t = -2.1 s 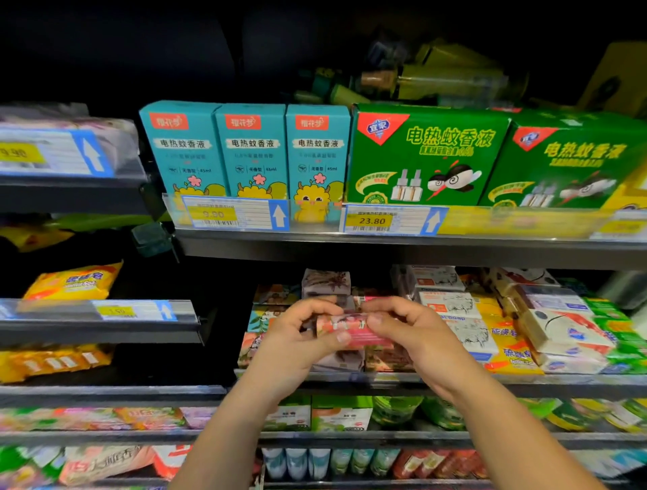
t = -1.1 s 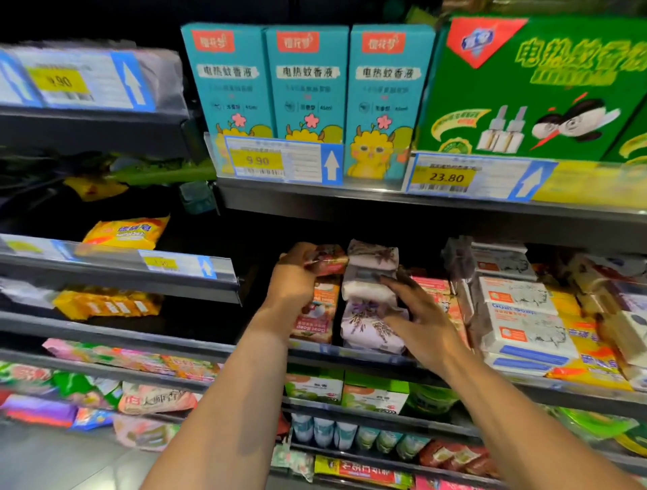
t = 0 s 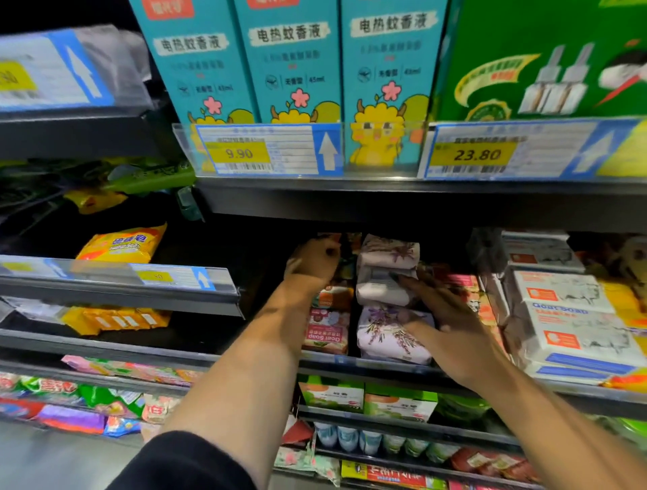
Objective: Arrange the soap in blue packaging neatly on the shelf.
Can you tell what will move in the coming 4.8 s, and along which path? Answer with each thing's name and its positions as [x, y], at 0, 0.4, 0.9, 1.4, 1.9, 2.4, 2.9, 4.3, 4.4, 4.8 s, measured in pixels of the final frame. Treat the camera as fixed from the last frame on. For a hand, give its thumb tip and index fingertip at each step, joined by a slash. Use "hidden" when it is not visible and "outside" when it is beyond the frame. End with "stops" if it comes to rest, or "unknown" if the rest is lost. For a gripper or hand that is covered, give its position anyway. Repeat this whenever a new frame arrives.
pink floral soap box: [458, 282] [458, 282] [458, 282] [458, 282] [458, 282] [453, 274] [483, 248] [524, 325] [504, 323] [557, 359]
left hand: [335, 250]/[340, 247] [345, 264]/[340, 270] [414, 304]/[400, 303] [411, 309]/[405, 276] [412, 307]/[405, 293] [412, 306]/[404, 271] [415, 303]/[402, 265] [452, 350]/[442, 297] [433, 338]/[425, 294] [431, 313]/[425, 324]
right hand: [400, 316]/[399, 274] [403, 314]/[401, 278] [466, 268]/[451, 271] [466, 311]/[448, 256] [480, 322]/[453, 266] [472, 291]/[457, 260] [466, 265]/[485, 276] [485, 335]/[472, 301] [472, 382]/[467, 304] [491, 316]/[474, 341]

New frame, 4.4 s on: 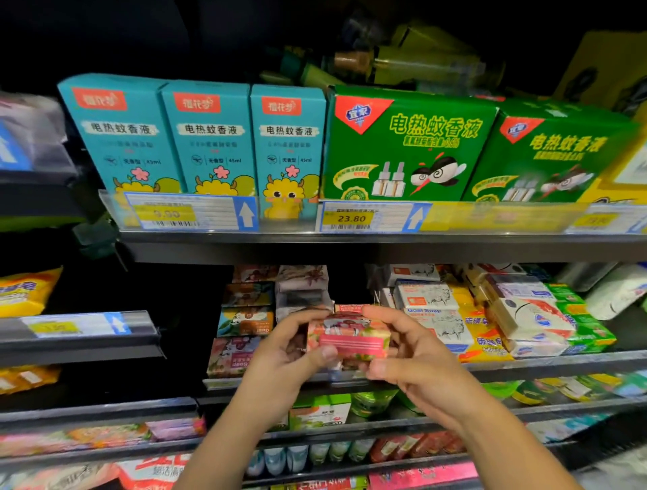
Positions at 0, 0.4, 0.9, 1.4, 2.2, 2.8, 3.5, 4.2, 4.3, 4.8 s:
pink floral soap box: [349, 337] [356, 345] [406, 333] [414, 350] [317, 346] [282, 340] [298, 326] [257, 270] [245, 273] [244, 288]
left hand: [336, 348]/[329, 313] [332, 328]/[330, 338] [373, 357]/[344, 300] [388, 356]/[359, 341] [304, 353]/[283, 305] [265, 317]/[261, 342] [283, 326]/[278, 305] [259, 335]/[238, 309] stops
right hand: [363, 376]/[359, 317] [372, 325]/[366, 345] [423, 320]/[389, 307] [422, 346]/[405, 333] [325, 377]/[337, 320] [303, 315]/[305, 323] [309, 348]/[307, 312] [260, 288]/[271, 291] [238, 286]/[246, 273] [269, 283]/[268, 270]

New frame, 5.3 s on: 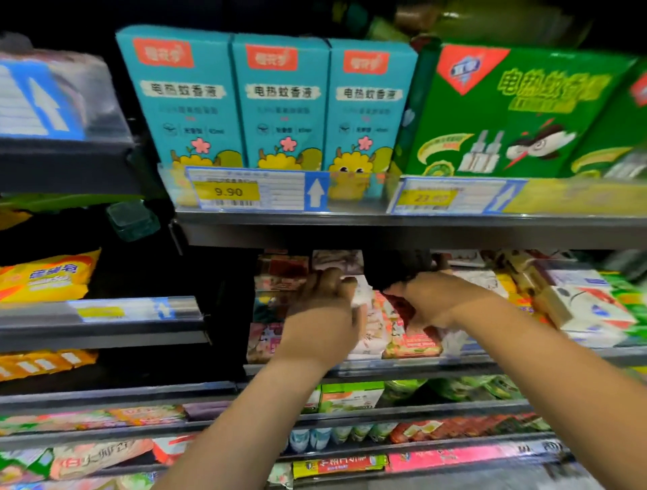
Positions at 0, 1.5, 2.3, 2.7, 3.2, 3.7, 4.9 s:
pink floral soap box: [396, 308] [442, 292] [520, 305] [552, 293] [548, 296] [562, 288] [560, 317]
left hand: [361, 308]/[345, 296] [392, 310]/[389, 254] [512, 302]/[493, 266] [527, 313]/[511, 271] [492, 344]/[486, 285] [544, 304]/[504, 277] [527, 331]/[491, 291]
right hand: [410, 330]/[382, 285] [435, 308]/[445, 272] [515, 306]/[516, 286] [570, 336]/[523, 282] [597, 275]/[531, 272] [555, 317]/[542, 280] [567, 327]/[553, 287]

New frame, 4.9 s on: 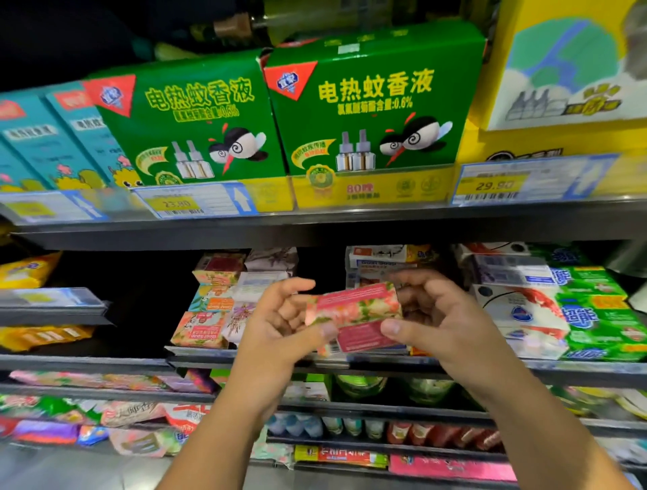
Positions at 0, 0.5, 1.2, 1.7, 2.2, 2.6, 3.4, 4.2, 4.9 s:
pink floral soap box: [355, 316] [356, 332] [303, 307] [202, 294] [210, 288] [203, 291] stops
pink floral soap box: [319, 337] [319, 337] [319, 337] [319, 337] [319, 337] [319, 337] [312, 335] [303, 297] [337, 321]
left hand: [341, 329]/[322, 288] [333, 315]/[336, 294] [314, 327]/[307, 291] [203, 303]/[200, 285] [193, 310]/[208, 299] [263, 297]/[270, 287] [281, 296]/[280, 271] [274, 298]/[281, 276] [338, 342]/[327, 295]
right hand: [376, 328]/[384, 285] [394, 287]/[375, 296] [339, 310]/[341, 288] [346, 289]/[357, 256] [348, 291]/[357, 260] [341, 290]/[343, 255] [320, 343]/[325, 338] [314, 310]/[301, 288] [359, 287]/[348, 297]

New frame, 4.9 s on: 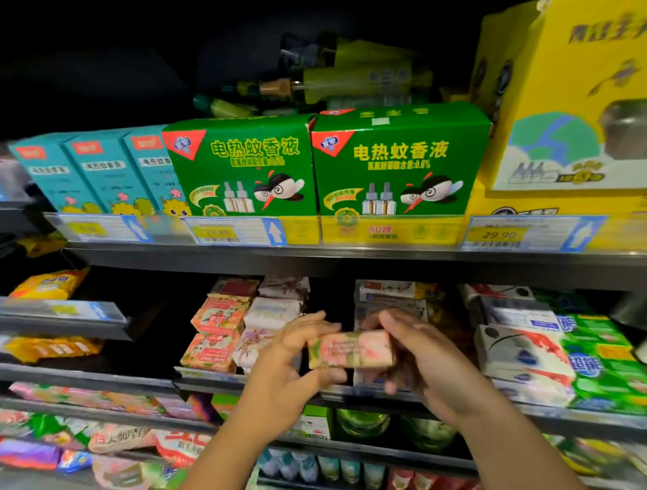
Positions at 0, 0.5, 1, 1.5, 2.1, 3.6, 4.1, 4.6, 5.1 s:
pink floral soap box: [351, 350] [358, 353] [335, 347] [335, 342] [324, 344] [319, 374] [317, 342] [314, 342] [299, 330]
left hand: [351, 370]/[342, 324] [344, 398]/[341, 336] [325, 341]/[308, 309] [323, 353]/[318, 324] [314, 357]/[293, 306] [303, 347]/[319, 370] [300, 344]/[299, 304] [291, 341]/[290, 316] [273, 324]/[279, 317]
right hand: [373, 319]/[361, 328] [377, 325]/[372, 324] [349, 345]/[355, 306] [352, 369]/[351, 329] [331, 376]/[343, 317] [343, 335]/[341, 358] [326, 345]/[325, 319] [317, 373]/[310, 305] [308, 354]/[315, 304]

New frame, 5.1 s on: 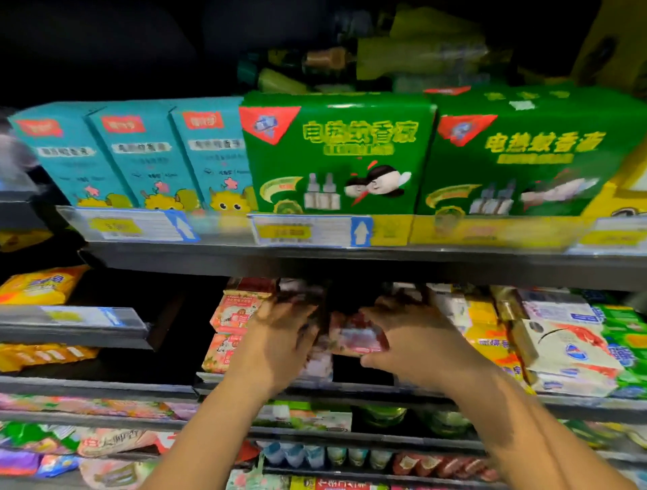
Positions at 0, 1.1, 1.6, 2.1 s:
pink floral soap box: [358, 334] [338, 364] [310, 371] [310, 371]
left hand: [313, 325]/[312, 315] [315, 334]/[312, 298] [247, 338]/[246, 305] [217, 348]/[221, 333]
right hand: [357, 357]/[356, 302] [345, 351]/[344, 331] [273, 306]/[287, 290] [254, 299]/[263, 290]

